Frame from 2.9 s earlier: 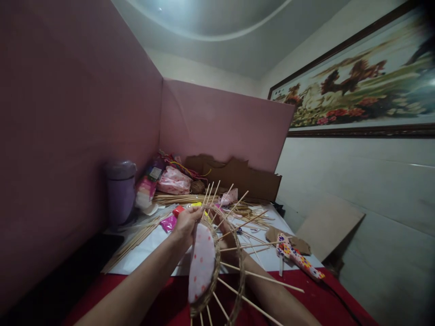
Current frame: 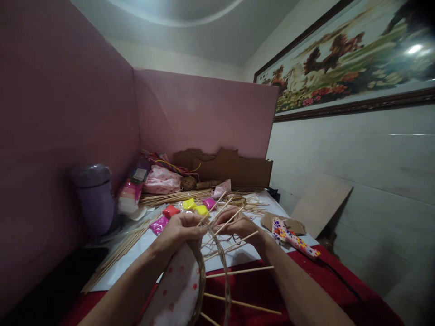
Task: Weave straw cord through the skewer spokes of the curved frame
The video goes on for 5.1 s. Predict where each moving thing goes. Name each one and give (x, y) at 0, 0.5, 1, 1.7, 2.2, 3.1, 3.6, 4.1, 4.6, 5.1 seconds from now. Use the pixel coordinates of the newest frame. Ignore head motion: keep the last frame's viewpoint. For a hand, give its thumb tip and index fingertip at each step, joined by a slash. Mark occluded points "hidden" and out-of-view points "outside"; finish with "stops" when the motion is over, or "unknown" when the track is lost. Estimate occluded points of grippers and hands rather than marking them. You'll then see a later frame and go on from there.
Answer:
semicircular skewer frame with dotted fabric: (202, 281) (201, 278) (201, 275) (198, 275) (196, 282) (192, 285) (188, 283) (189, 284) (189, 281) (190, 280)
thin straw cord: (235, 241) (246, 231) (248, 223) (243, 233) (245, 236) (245, 238) (246, 234) (242, 241) (248, 243) (248, 244)
left hand: (210, 228)/(210, 226) (208, 227)/(207, 227) (207, 226)/(206, 226) (203, 222)/(203, 223) (204, 229)/(204, 229) (208, 227)/(202, 240) (202, 225)/(195, 237) (196, 212)/(202, 226) (200, 227)/(200, 227) (197, 230)/(202, 223)
right hand: (214, 232)/(213, 231) (229, 212)/(233, 217) (241, 197)/(245, 204) (235, 224)/(234, 228) (234, 227)/(234, 230) (232, 231)/(230, 233) (228, 212)/(234, 218) (216, 234)/(223, 237) (221, 233)/(228, 235) (222, 235)/(228, 235)

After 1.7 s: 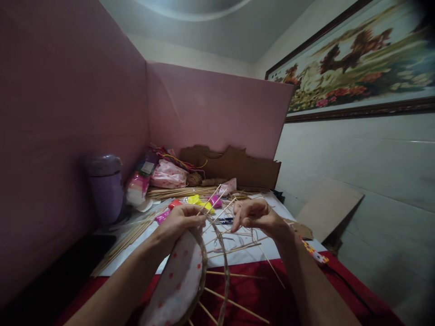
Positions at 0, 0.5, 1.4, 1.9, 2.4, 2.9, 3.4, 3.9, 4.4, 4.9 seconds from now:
semicircular skewer frame with dotted fabric: (204, 270) (202, 276) (197, 279) (194, 277) (195, 278) (195, 275) (196, 273) stops
thin straw cord: (251, 232) (253, 235) (253, 237) (253, 233) (248, 240) (254, 242) (255, 244) (257, 243) (260, 240) (265, 243)
left hand: (210, 217)/(210, 218) (212, 225)/(211, 225) (215, 223)/(207, 235) (209, 221)/(202, 232) (204, 208)/(209, 221) (208, 223)/(207, 222) (204, 225)/(208, 218) (205, 224)/(209, 221) (204, 224)/(207, 219) (201, 221)/(205, 214)
right hand: (244, 222)/(242, 226) (242, 225)/(241, 228) (240, 228)/(237, 230) (235, 210)/(240, 216) (222, 231)/(228, 234) (227, 230)/(233, 232) (228, 232)/(233, 233) (230, 235)/(234, 235) (233, 221)/(238, 226) (252, 226)/(252, 227)

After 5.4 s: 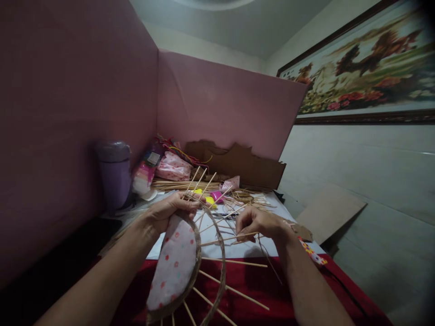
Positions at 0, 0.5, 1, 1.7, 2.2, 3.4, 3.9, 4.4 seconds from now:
thin straw cord: (260, 244) (251, 249) (242, 243) (244, 266) (248, 276) stops
right hand: (240, 237)/(240, 237) (239, 245)/(237, 244) (232, 219)/(227, 220) (223, 214)/(223, 218) (223, 227)/(223, 232) (220, 229)/(226, 228) (218, 226)/(218, 226) (218, 228)/(220, 227)

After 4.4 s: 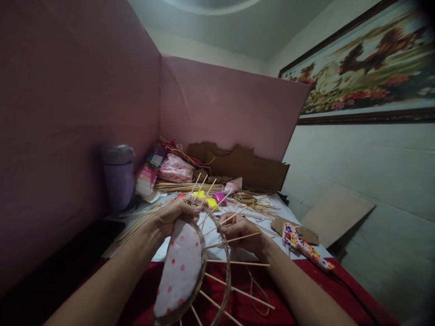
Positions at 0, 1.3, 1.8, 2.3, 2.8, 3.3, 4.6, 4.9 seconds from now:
semicircular skewer frame with dotted fabric: (204, 263) (210, 260) (215, 248) (213, 250) (210, 254) (207, 255) (201, 252) (198, 249)
thin straw cord: (251, 278) (252, 279) (251, 268) (249, 267) (249, 267) (250, 266) (248, 264) (229, 232)
left hand: (205, 210)/(208, 204) (205, 200)/(207, 202) (207, 199)/(207, 202) (221, 210)/(223, 203) (220, 212)/(224, 209) (217, 210)/(220, 205) (213, 208)/(217, 210) (207, 204)/(211, 207)
right hand: (221, 230)/(222, 230) (224, 223)/(224, 222) (230, 210)/(233, 211) (225, 211)/(226, 212) (223, 213)/(224, 214) stops

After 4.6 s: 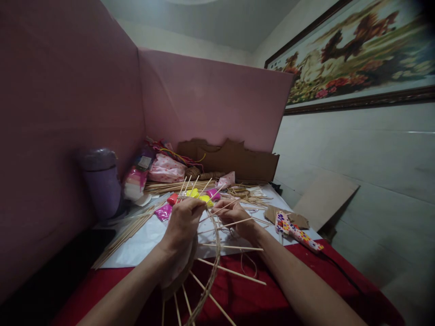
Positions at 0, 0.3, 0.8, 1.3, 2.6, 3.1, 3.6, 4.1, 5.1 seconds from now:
semicircular skewer frame with dotted fabric: (196, 251) (192, 248) (190, 248) (189, 248) (186, 249) (187, 250) (186, 250) (182, 250) (184, 244)
thin straw cord: (242, 257) (222, 227) (220, 227) (220, 228) (220, 230) (221, 229) (224, 228) (244, 221) (226, 234)
left hand: (204, 206)/(209, 207) (199, 202)/(203, 205) (203, 203)/(202, 204) (204, 205)/(203, 205) (205, 207)/(205, 203) (206, 207)/(207, 197) (204, 207)/(209, 208) (197, 204)/(201, 206) (192, 196)/(196, 194)
right hand: (214, 211)/(215, 212) (215, 213)/(216, 214) (213, 213)/(214, 215) (213, 214)/(213, 215) (212, 216)/(212, 216) (211, 217)/(211, 217) (216, 214)/(213, 213) (231, 198)/(234, 203) (225, 221)/(225, 223)

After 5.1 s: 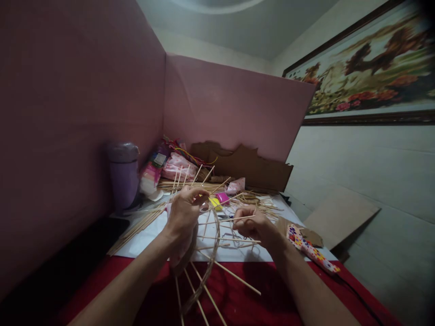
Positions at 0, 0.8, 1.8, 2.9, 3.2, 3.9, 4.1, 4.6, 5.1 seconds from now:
thin straw cord: (238, 238) (230, 242) (229, 235) (231, 239) (232, 241) (259, 240) (258, 240) (221, 231) (219, 234)
left hand: (206, 197)/(209, 195) (210, 201)/(215, 200) (212, 203)/(213, 193) (218, 207)/(208, 196) (216, 208)/(207, 196) (211, 204)/(200, 194) stops
right hand: (238, 225)/(238, 227) (228, 242)/(227, 240) (234, 237)/(231, 237) (227, 234)/(226, 236) (224, 238)/(223, 238) (237, 224)/(233, 226) (240, 217)/(241, 221) (233, 240)/(232, 248) (230, 247)/(234, 256)

